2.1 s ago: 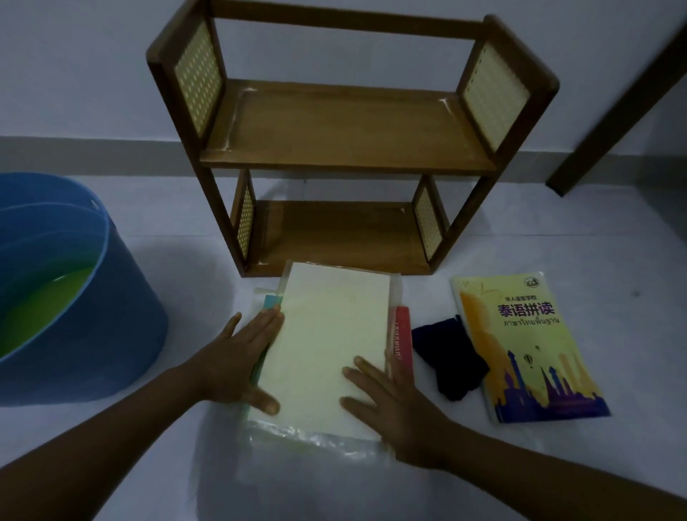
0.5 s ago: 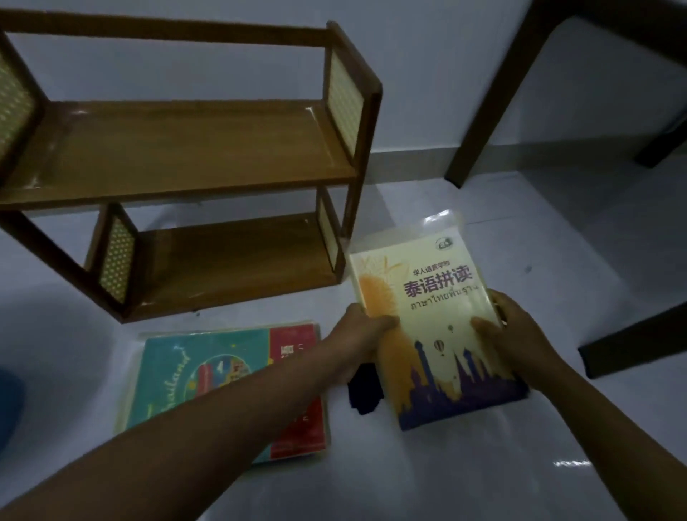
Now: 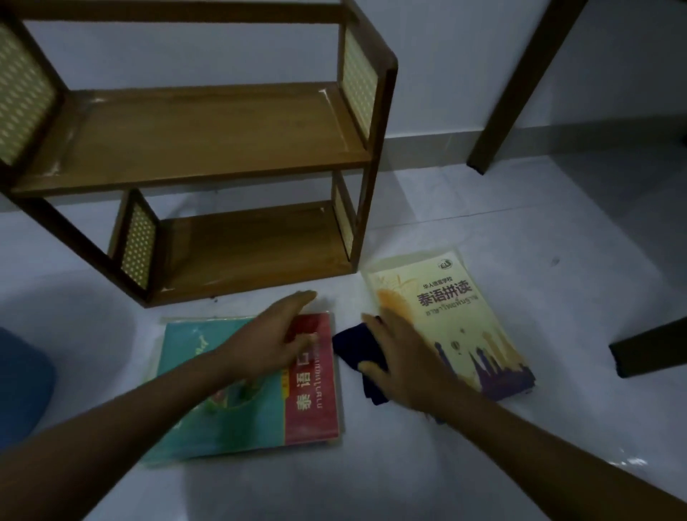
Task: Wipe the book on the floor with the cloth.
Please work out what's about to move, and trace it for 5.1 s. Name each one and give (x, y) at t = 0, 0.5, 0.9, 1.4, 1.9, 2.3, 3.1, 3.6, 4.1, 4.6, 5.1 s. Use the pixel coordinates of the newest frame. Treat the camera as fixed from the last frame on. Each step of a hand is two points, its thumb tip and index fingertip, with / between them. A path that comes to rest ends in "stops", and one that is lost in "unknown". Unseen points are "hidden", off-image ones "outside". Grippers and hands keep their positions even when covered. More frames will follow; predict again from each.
teal and red Thailand book: (247, 389) (247, 389) (247, 389) (247, 389) (247, 389) (243, 382) (244, 398) (239, 398) (239, 398) (239, 398) (231, 393)
dark blue cloth: (362, 354) (277, 346) (215, 323) (204, 383) (291, 392) (357, 356) (339, 363) (249, 409) (227, 362) (362, 367) (362, 367)
left hand: (320, 333)/(316, 284) (151, 473)/(141, 357) (157, 456)/(139, 347) (170, 453)/(158, 341) (187, 453)/(184, 345) (216, 450)/(232, 368) (201, 412)/(179, 389) (189, 469)/(200, 360) (189, 469)/(200, 361) (186, 467)/(197, 363) (166, 419)/(185, 369)
right hand: (362, 357)/(370, 308) (286, 368)/(275, 340) (235, 352)/(217, 310) (221, 422)/(187, 394) (318, 414)/(291, 394) (374, 391)/(352, 358) (340, 360)/(340, 333) (228, 440)/(223, 438) (251, 384)/(223, 370) (293, 471)/(256, 451) (294, 453)/(260, 420)

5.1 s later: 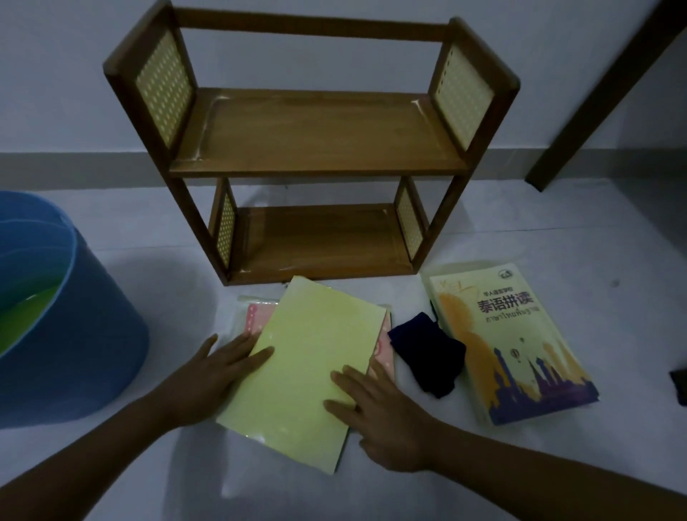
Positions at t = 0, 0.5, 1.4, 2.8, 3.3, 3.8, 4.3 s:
teal and red Thailand book: (307, 371) (284, 293) (524, 320) (509, 331) stops
pink My Melody notebook: (261, 317) (261, 317) (261, 317) (261, 317) (261, 317) (261, 317) (320, 340)
dark blue cloth: (428, 352) (428, 352) (428, 352) (321, 301) (316, 332) (414, 337) (416, 343)
left hand: (250, 386)/(270, 343) (249, 309)/(258, 293) (486, 290)/(491, 282) (262, 421)/(251, 321) (259, 416)/(250, 320) (282, 426)/(280, 334) (282, 403)/(295, 368)
right hand: (363, 433)/(333, 398) (369, 273)/(343, 270) (564, 293)/(564, 269) (327, 320)/(316, 289) (320, 372)/(299, 352) (444, 399)/(422, 359) (421, 370)/(414, 334)

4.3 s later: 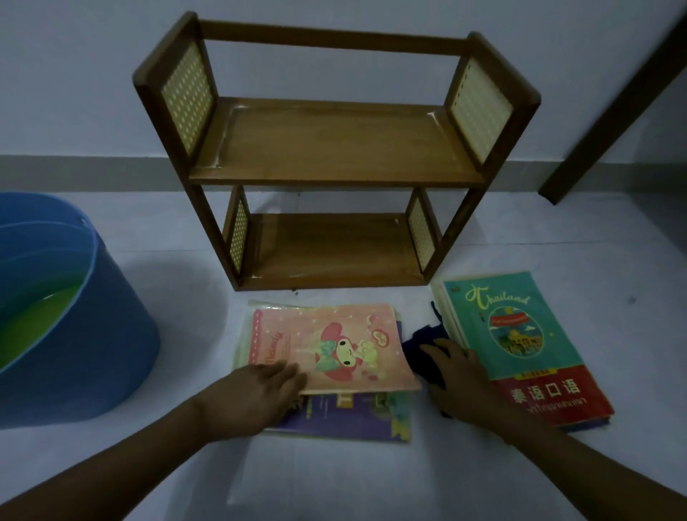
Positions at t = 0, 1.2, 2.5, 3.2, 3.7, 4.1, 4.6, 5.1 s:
pink My Melody notebook: (331, 348) (332, 373) (330, 374) (381, 282) (422, 291) (530, 350) (524, 347) (524, 347)
dark blue cloth: (427, 354) (410, 341) (414, 349) (475, 371) (475, 371) (475, 371) (415, 361) (254, 367)
left hand: (291, 411)/(304, 375) (295, 403)/(298, 328) (287, 428)/(303, 336) (317, 262)/(332, 264) (377, 277)/(374, 266) (316, 366)/(310, 317) (260, 417)/(267, 328) (256, 417)/(265, 327)
right hand: (431, 382)/(424, 345) (420, 347)/(412, 327) (449, 389)/(427, 365) (425, 307)/(423, 273) (487, 289)/(494, 256) (574, 332)/(573, 310) (427, 373)/(427, 367) (293, 397)/(263, 374)

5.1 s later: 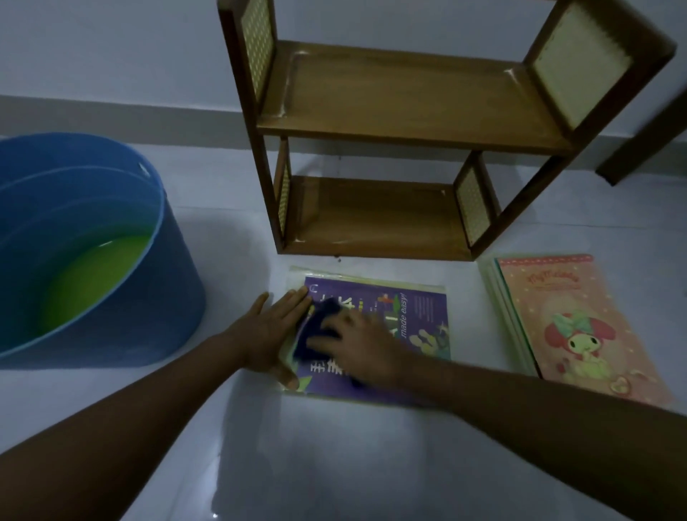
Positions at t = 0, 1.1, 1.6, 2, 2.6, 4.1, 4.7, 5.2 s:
purple Thai textbook in plastic sleeve: (370, 338) (370, 338) (372, 341) (401, 317) (374, 347) (370, 356) stops
dark blue cloth: (320, 331) (483, 334) (483, 337) (494, 350) (494, 346) (395, 304) (472, 326) (482, 362)
left hand: (303, 380)/(312, 293) (355, 403)/(347, 317) (362, 398)/(351, 357) (413, 286)/(406, 277) (343, 372)/(326, 388) (331, 390)/(314, 299) stops
right hand: (337, 363)/(309, 339) (480, 381)/(469, 345) (473, 362)/(469, 326) (503, 344)/(499, 321) (415, 313)/(415, 315) (389, 337)/(372, 311) (453, 369)/(448, 334) (411, 346)/(416, 352)

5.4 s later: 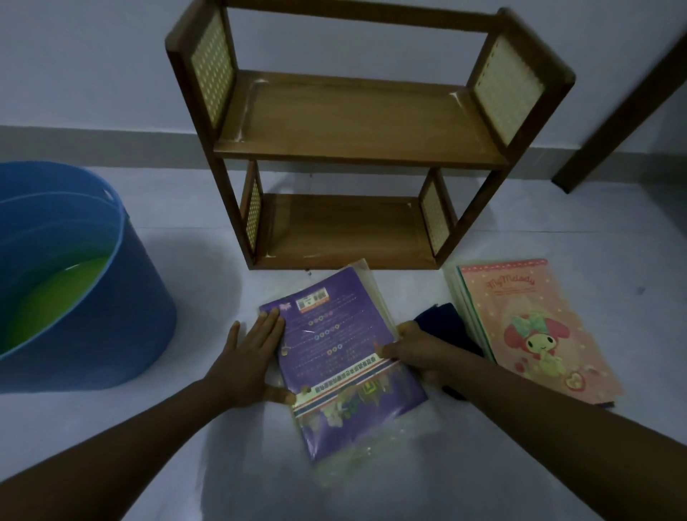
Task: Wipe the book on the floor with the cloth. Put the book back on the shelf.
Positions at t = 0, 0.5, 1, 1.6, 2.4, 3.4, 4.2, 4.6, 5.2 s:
teal and red Thailand book: hidden hidden hidden hidden hidden (671, 186) (331, 227) (340, 231) (356, 239)
pink My Melody notebook: (535, 331) (535, 331) (535, 331) (535, 331) (528, 337) (624, 256) (332, 329) (332, 354) (352, 298)
purple Thai textbook in plastic sleeve: (343, 359) (363, 274) (337, 292) (338, 291) (363, 344) (363, 344) (363, 344) (321, 270) (355, 213)
left hand: (298, 399)/(281, 312) (282, 294)/(291, 282) (282, 306)/(284, 288) (288, 293)/(288, 282) (488, 315)/(462, 305) (556, 248)/(563, 214) (297, 295)/(272, 287) (311, 337)/(272, 319) (304, 284)/(291, 243)
right hand: (369, 348)/(379, 343) (437, 300)/(427, 289) (405, 345)/(383, 293) (398, 285)/(400, 274) (531, 299)/(538, 281) (641, 274)/(627, 246) (379, 311)/(379, 293) (359, 341)/(368, 336) (380, 311)/(377, 266)

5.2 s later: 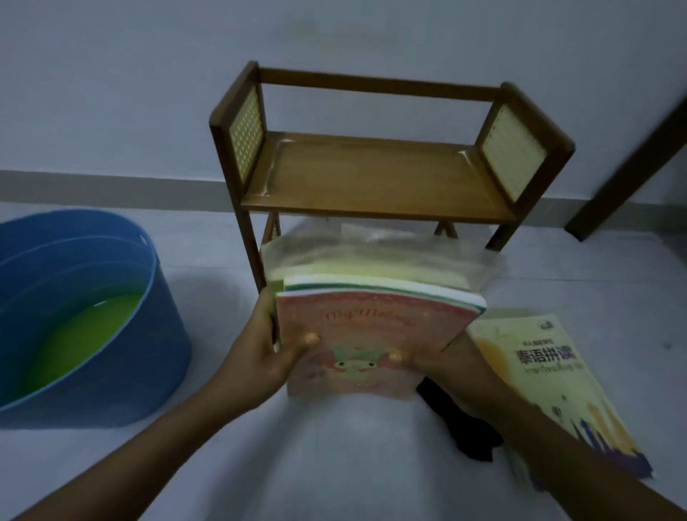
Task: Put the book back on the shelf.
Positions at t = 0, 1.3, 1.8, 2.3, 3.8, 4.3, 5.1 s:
yellow Thai textbook in plastic sleeve: (553, 392) (553, 392) (553, 392) hidden hidden (562, 395) (648, 359)
teal and red Thailand book: (370, 288) (337, 316) (329, 340) hidden hidden hidden hidden
pink My Melody notebook: (365, 346) (331, 360) (332, 381) (395, 166) (387, 144) (378, 151) (378, 151)
purple Thai textbook in plastic sleeve: (370, 263) (334, 302) (327, 325) (379, 247) (378, 194) (368, 196) (368, 196)
right hand: (393, 360)/(390, 314) (405, 370)/(398, 353) (387, 380)/(390, 368) (493, 170)/(483, 161) (471, 179)/(476, 155) (560, 354)/(578, 354) outside/(647, 318)

